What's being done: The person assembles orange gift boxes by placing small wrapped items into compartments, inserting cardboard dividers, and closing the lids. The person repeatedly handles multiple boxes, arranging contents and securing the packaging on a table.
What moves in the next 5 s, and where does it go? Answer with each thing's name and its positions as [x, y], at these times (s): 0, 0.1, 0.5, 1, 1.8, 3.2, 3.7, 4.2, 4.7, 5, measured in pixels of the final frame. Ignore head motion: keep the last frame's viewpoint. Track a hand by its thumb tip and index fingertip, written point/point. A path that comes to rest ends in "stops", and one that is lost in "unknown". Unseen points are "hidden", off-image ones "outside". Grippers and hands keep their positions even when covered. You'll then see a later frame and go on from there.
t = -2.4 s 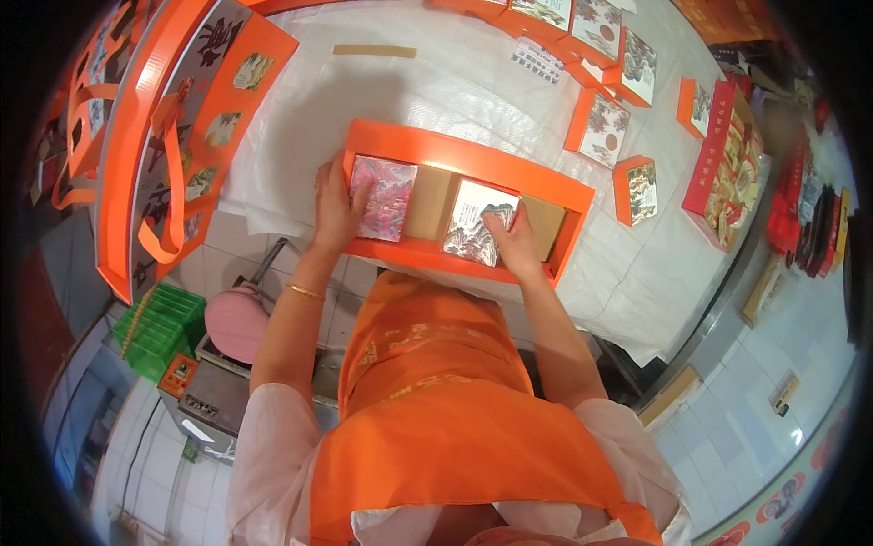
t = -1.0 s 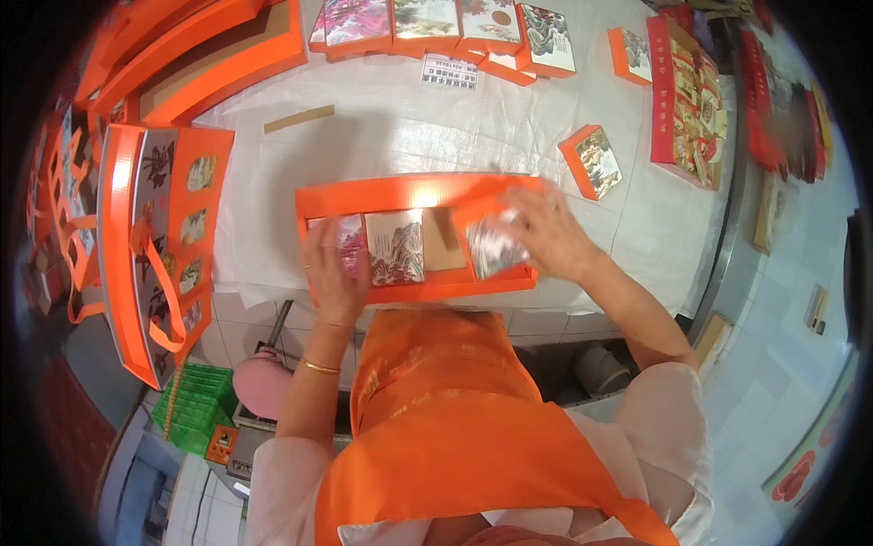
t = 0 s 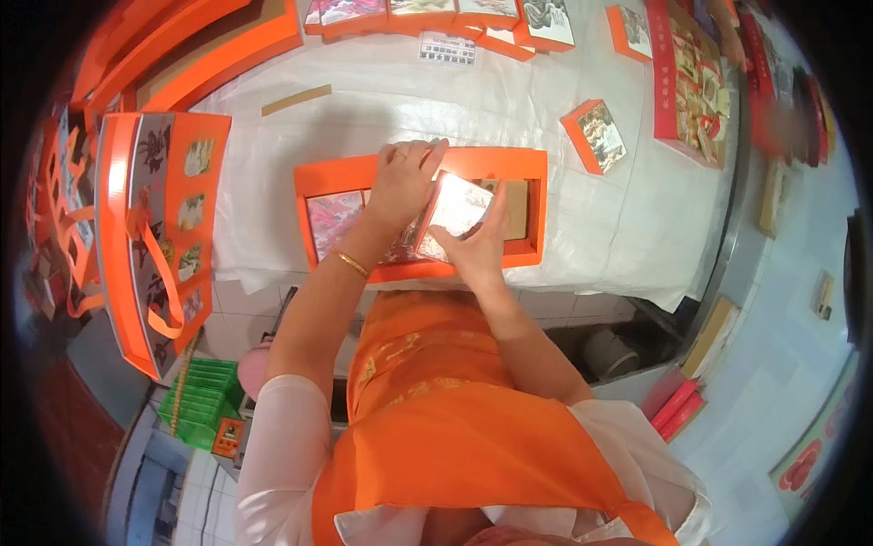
long orange box tray: [420, 212] [420, 212] [418, 212] [415, 221] [409, 218] [412, 218] [416, 222] [430, 211] [323, 206] [331, 199]
small pink blossom box: [334, 222] [334, 222] [334, 222] [334, 222] [348, 228] [336, 235] [335, 236] [344, 238] [248, 273] [257, 263]
small gray mountain box: [401, 243] [401, 243] [401, 243] [401, 243] [401, 243] [392, 227] [391, 229] [399, 227] [295, 237] [301, 232]
small red sun box: [454, 216] [455, 218] [479, 221] [464, 226] [435, 226] [445, 222] [447, 224] [460, 218] [345, 202] [346, 201]
small golden landscape box: [595, 135] [595, 135] [595, 135] [595, 135] [586, 133] [500, 219] [504, 218] [510, 214] [390, 170] [394, 170]
left hand: [435, 186]/[445, 145] [433, 182]/[446, 144] [433, 184]/[445, 142] [312, 226]/[284, 204] [315, 232]/[285, 211] [315, 217]/[285, 197] [316, 220]/[292, 200] [322, 234]/[308, 218] [249, 259]/[233, 254] [268, 260]/[230, 265]
right hand: [441, 227]/[507, 181] [440, 226]/[508, 182] [483, 212]/[499, 187] [468, 215]/[486, 198] [573, 157]/[612, 126] [514, 220]/[541, 191] [520, 217]/[537, 187] [520, 206]/[531, 184] [395, 165]/[405, 127] [414, 148]/[426, 114]

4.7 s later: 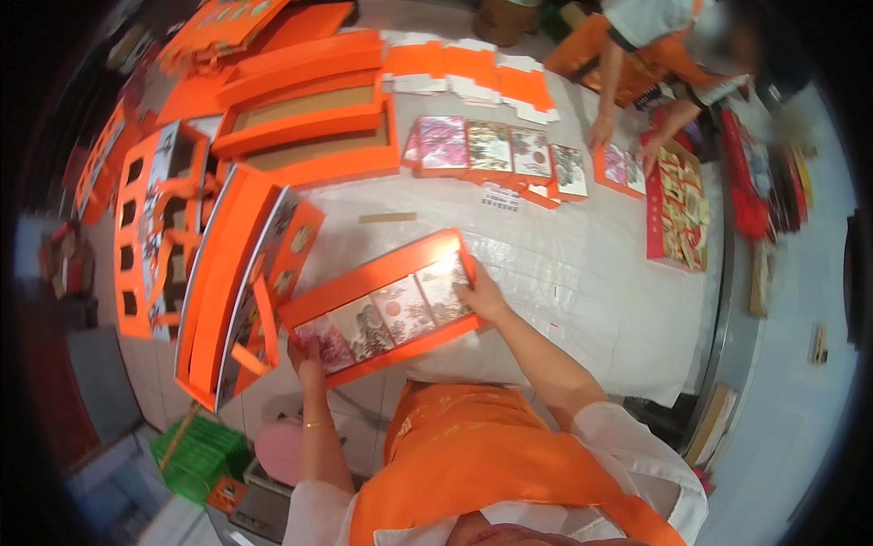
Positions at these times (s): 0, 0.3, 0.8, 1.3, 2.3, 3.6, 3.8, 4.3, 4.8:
long orange box tray: [383, 308] [387, 305] [385, 317] [408, 338] [391, 318] stops
small pink blossom box: [323, 345] [323, 341] [321, 347] [341, 365] [326, 350] stops
small gray mountain box: [363, 328] [362, 326] [362, 335] [383, 352] [360, 337] stops
small red sun box: [404, 308] [400, 308] [403, 321] [431, 339] [407, 322] stops
small golden landscape box: [445, 288] [443, 288] [445, 306] [472, 320] [451, 307] stops
long orange box tray: [300, 66] [300, 66] [300, 66] [296, 71] [595, 320] [566, 334] stops
small gray mountain box: [569, 171] [569, 171] [569, 171] [569, 171] [569, 171] [587, 225] [596, 232] [574, 172] [567, 172]
left hand: [313, 337]/[294, 329] [329, 342]/[292, 337] [330, 344]/[288, 338] [350, 364]/[306, 357] [531, 311]/[529, 271] [532, 316]/[549, 294] [530, 313]/[547, 291] [537, 306]/[537, 272] [423, 166]/[403, 169]
right hand: [455, 284]/[464, 255] [468, 273]/[478, 247] [456, 246]/[458, 226] [345, 88]/[340, 63] [615, 358]/[618, 353] [590, 255]/[600, 207] [590, 255]/[611, 216] [553, 189]/[588, 171] [520, 164]/[528, 137]

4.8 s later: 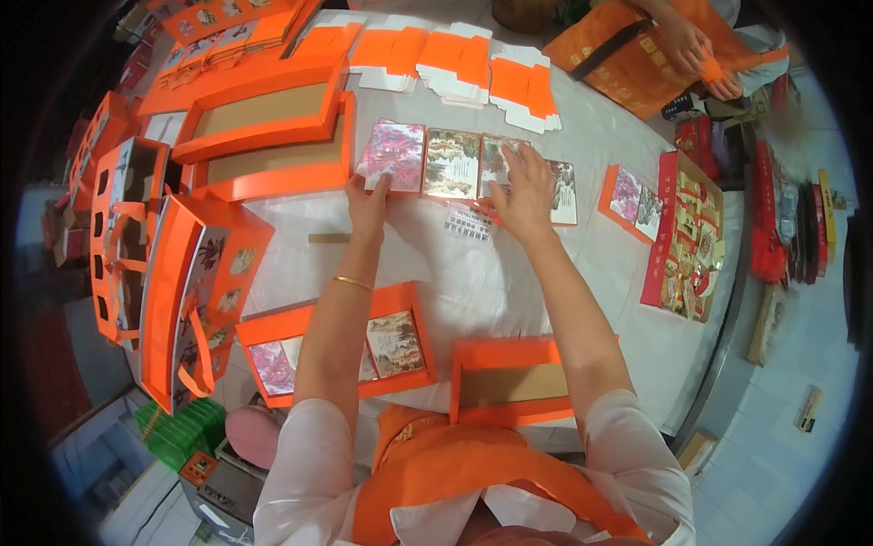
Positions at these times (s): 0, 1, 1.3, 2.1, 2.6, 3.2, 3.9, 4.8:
long orange box tray: [525, 381] [530, 379] [533, 371] [549, 356] stops
small pink blossom box: [396, 156] [533, 389] [519, 391] [519, 370] [519, 373] [524, 370] [515, 364] [502, 367]
left hand: [384, 175]/[365, 175] [460, 374]/[468, 352] [473, 351]/[481, 326] [485, 327]/[497, 302] [489, 334]/[498, 309] [495, 323]/[517, 301] [487, 337]/[472, 304] [433, 175]/[421, 183]
right hand: [494, 184]/[506, 151] [537, 385]/[540, 346] [513, 382]/[518, 352] [512, 354]/[522, 340] [518, 351]/[520, 344] [537, 346]/[539, 333] [521, 342]/[535, 332] [487, 261]/[483, 265]

